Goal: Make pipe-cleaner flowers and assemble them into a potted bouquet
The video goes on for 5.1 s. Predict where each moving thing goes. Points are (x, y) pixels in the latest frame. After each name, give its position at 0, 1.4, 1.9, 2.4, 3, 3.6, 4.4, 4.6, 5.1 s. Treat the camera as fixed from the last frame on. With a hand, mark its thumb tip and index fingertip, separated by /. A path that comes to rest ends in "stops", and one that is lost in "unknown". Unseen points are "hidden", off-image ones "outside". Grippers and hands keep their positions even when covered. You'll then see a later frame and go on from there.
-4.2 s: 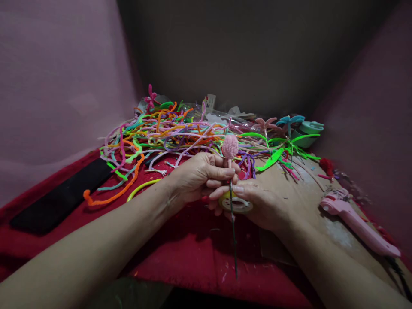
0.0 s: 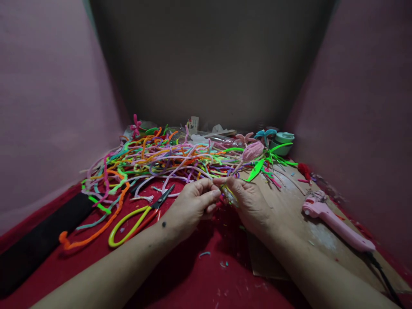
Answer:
pink pipe-cleaner tulip on wire stem: (251, 154) (264, 135) (292, 132) (272, 133) (253, 151) (243, 151) (243, 153) (247, 153) (250, 156)
small yellow and white spool: (230, 195) hidden (276, 186) (259, 190) hidden hidden hidden (233, 199) hidden
bright green pipe-cleaner leaf: (256, 169) (256, 169) (255, 161) (252, 148) (222, 153) (224, 159) (228, 158) (227, 162) (237, 159)
right hand: (225, 179)/(214, 188) (241, 189)/(234, 190) (278, 159)/(253, 178) (252, 177)/(244, 180) (227, 181)/(228, 191) (228, 184)/(229, 201) (227, 184)/(227, 201) (227, 183)/(221, 198) (226, 183)/(219, 182)

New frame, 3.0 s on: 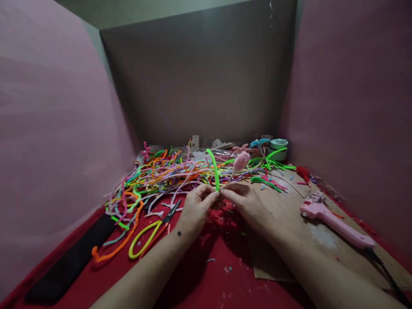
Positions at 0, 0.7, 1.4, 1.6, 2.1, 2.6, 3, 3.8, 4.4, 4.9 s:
pink pipe-cleaner tulip on wire stem: (240, 163) (232, 164) (232, 166) (234, 165) (238, 168) (235, 168) (234, 162) (233, 162) (237, 163) (237, 167)
bright green pipe-cleaner leaf: (215, 167) (218, 173) (220, 171) (219, 175) (228, 171) (223, 173) stops
left hand: (222, 192)/(219, 197) (221, 196)/(220, 198) (222, 199)/(220, 205) (220, 197)/(217, 204) (219, 199)/(221, 206) (216, 201)/(219, 209) (220, 197)/(217, 208) (215, 195)/(218, 203) (216, 196)/(216, 201) (219, 201)/(214, 207)
right hand: (221, 191)/(222, 200) (223, 194)/(225, 208) (221, 194)/(224, 209) (221, 193)/(218, 207) (220, 193)/(214, 193) (216, 196)/(211, 202) (219, 196)/(215, 193) (220, 195)/(217, 197) (221, 195)/(218, 200) (219, 197)/(217, 201)

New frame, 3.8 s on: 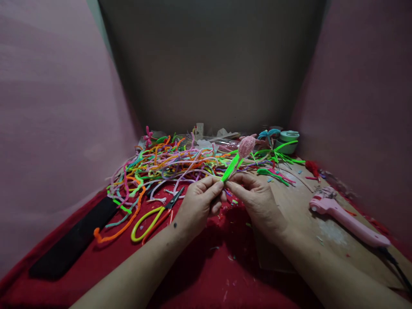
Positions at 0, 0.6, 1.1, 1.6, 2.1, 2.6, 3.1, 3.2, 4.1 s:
bright green pipe-cleaner leaf: (232, 165) (233, 162) (231, 162) (230, 160) (232, 161) (235, 166) (256, 164) (255, 164) (232, 155)
left hand: (223, 183)/(226, 192) (224, 184)/(223, 190) (227, 190)/(221, 196) (222, 185)/(219, 191) (224, 184)/(220, 192) (225, 184)/(221, 194) (226, 194)/(224, 206) (226, 189)/(226, 201) (226, 198)/(223, 207)

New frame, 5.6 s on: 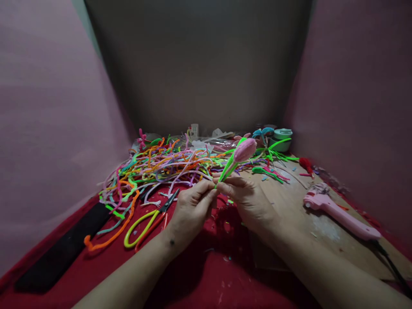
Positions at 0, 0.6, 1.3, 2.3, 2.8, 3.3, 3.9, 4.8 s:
pink pipe-cleaner tulip on wire stem: (244, 152) (236, 143) (231, 144) (239, 146) (236, 146) (239, 145) (239, 144) (240, 142)
bright green pipe-cleaner leaf: (230, 161) (246, 161) (231, 156) (226, 155) (237, 161) (246, 161) (239, 156) (225, 152)

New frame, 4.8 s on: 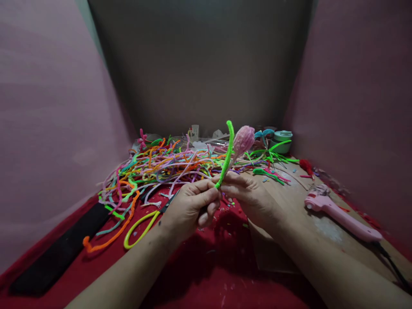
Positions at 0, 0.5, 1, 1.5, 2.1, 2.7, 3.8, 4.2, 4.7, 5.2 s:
pink pipe-cleaner tulip on wire stem: (243, 142) (246, 147) (249, 147) (247, 155) (244, 144) (243, 151) (243, 153) (247, 153) (241, 146) (241, 149)
bright green pipe-cleaner leaf: (229, 153) (233, 159) (247, 164) (243, 169) (240, 160) (230, 157) (236, 168) (241, 166) (241, 162) (241, 161)
left hand: (219, 189)/(216, 199) (221, 192)/(222, 203) (223, 196)/(223, 205) (218, 193)/(222, 199) (222, 194)/(224, 203) (220, 195)/(222, 199) (222, 195)/(224, 204) (222, 191)/(220, 201) (223, 195)/(226, 204) (221, 190)/(221, 205)
right hand: (222, 190)/(216, 180) (222, 190)/(220, 186) (224, 193)/(215, 188) (221, 190)/(221, 187) (223, 191)/(221, 188) (218, 193)/(211, 184) (219, 188)/(210, 184) (221, 187)/(209, 178) (223, 189)/(213, 183) (218, 190)/(208, 184)

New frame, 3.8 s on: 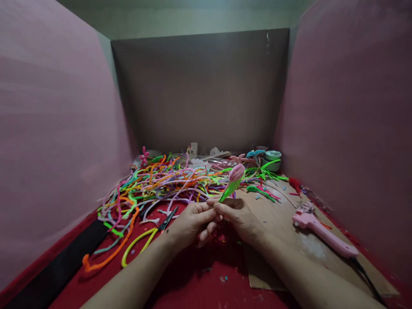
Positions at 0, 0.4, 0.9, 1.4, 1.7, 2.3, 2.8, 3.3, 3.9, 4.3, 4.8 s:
pink pipe-cleaner tulip on wire stem: (236, 174) (240, 174) (234, 169) (235, 171) (230, 167) (240, 170) (237, 170) (237, 171) (239, 166) (228, 169) (211, 177)
small yellow and white spool: hidden hidden hidden hidden hidden hidden hidden hidden (226, 222) (225, 226) (224, 231)
bright green pipe-cleaner leaf: (230, 187) (235, 186) (234, 183) (235, 182) (230, 174) (231, 177) (225, 177) (225, 180) (233, 183) (229, 182) (218, 184)
left hand: (218, 212)/(219, 221) (218, 209)/(216, 219) (219, 213)/(221, 221) (217, 208)/(217, 222) (216, 209)/(218, 216) (215, 211)/(217, 215) (215, 210)/(215, 219) (217, 212)/(219, 213) (216, 212)/(218, 219) (211, 201)/(212, 203) (217, 214)/(217, 215)
right hand: (216, 206)/(208, 202) (217, 205)/(207, 197) (218, 207)/(210, 202) (215, 208)/(206, 202) (215, 209)/(206, 202) (215, 205)/(209, 208) (216, 209)/(210, 202) (217, 206)/(215, 203) (217, 211)/(212, 208) (213, 211)/(218, 215) (206, 224)/(204, 222)

